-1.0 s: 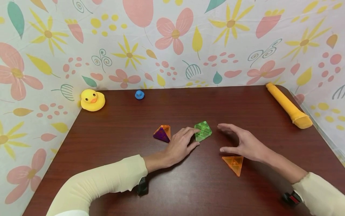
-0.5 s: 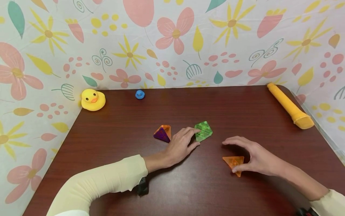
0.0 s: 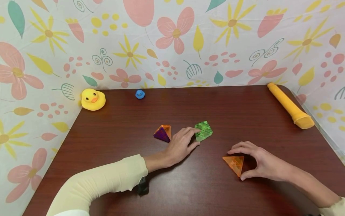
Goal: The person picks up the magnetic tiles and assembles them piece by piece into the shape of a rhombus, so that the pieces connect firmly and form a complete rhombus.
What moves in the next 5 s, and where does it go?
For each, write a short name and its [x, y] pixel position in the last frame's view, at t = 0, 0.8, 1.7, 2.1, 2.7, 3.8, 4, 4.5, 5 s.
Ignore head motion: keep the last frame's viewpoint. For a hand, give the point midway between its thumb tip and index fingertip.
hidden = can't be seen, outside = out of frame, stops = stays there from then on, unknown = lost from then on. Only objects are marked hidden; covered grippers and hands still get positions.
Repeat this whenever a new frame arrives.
orange triangular magnetic tile: [235, 164] [235, 163] [229, 165] [229, 165] [229, 165] [226, 164] [226, 164] [224, 162] [215, 143]
right hand: [238, 165] [237, 167] [238, 164] [232, 166] [231, 167] [235, 163] [236, 163] [234, 161] [226, 143]

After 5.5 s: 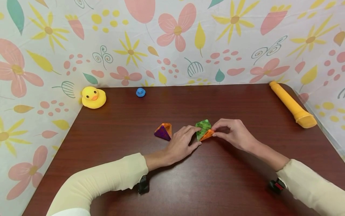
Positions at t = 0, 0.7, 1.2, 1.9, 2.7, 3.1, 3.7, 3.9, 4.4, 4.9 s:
right hand: [218, 134] [216, 134] [216, 133] [217, 134] [217, 133] [216, 132] [214, 131] [214, 131] [214, 132] [211, 130]

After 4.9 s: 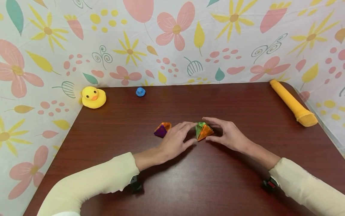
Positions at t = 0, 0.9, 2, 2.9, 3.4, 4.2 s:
orange triangular magnetic tile: [205, 132] [205, 132] [205, 132] [204, 132] [202, 132] [195, 133]
green magnetic tile assembly: [199, 128] [199, 128] [199, 128] [200, 128] [197, 128] [191, 129]
purple and orange magnetic tile pyramid: [163, 130] [163, 130] [164, 131] [164, 131] [168, 132] [174, 132]
left hand: [203, 133] [173, 124] [171, 131] [168, 131] [171, 131] [179, 132]
right hand: [211, 129] [204, 131] [209, 130] [213, 130] [210, 130] [203, 131]

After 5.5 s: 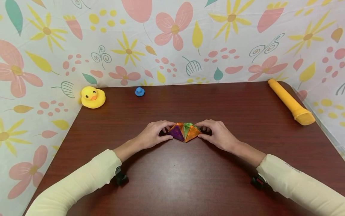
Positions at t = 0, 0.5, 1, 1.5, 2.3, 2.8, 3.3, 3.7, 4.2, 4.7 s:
right hand: [202, 132] [202, 132] [202, 131] [202, 131] [201, 131] [194, 130] [188, 129] [188, 129] stops

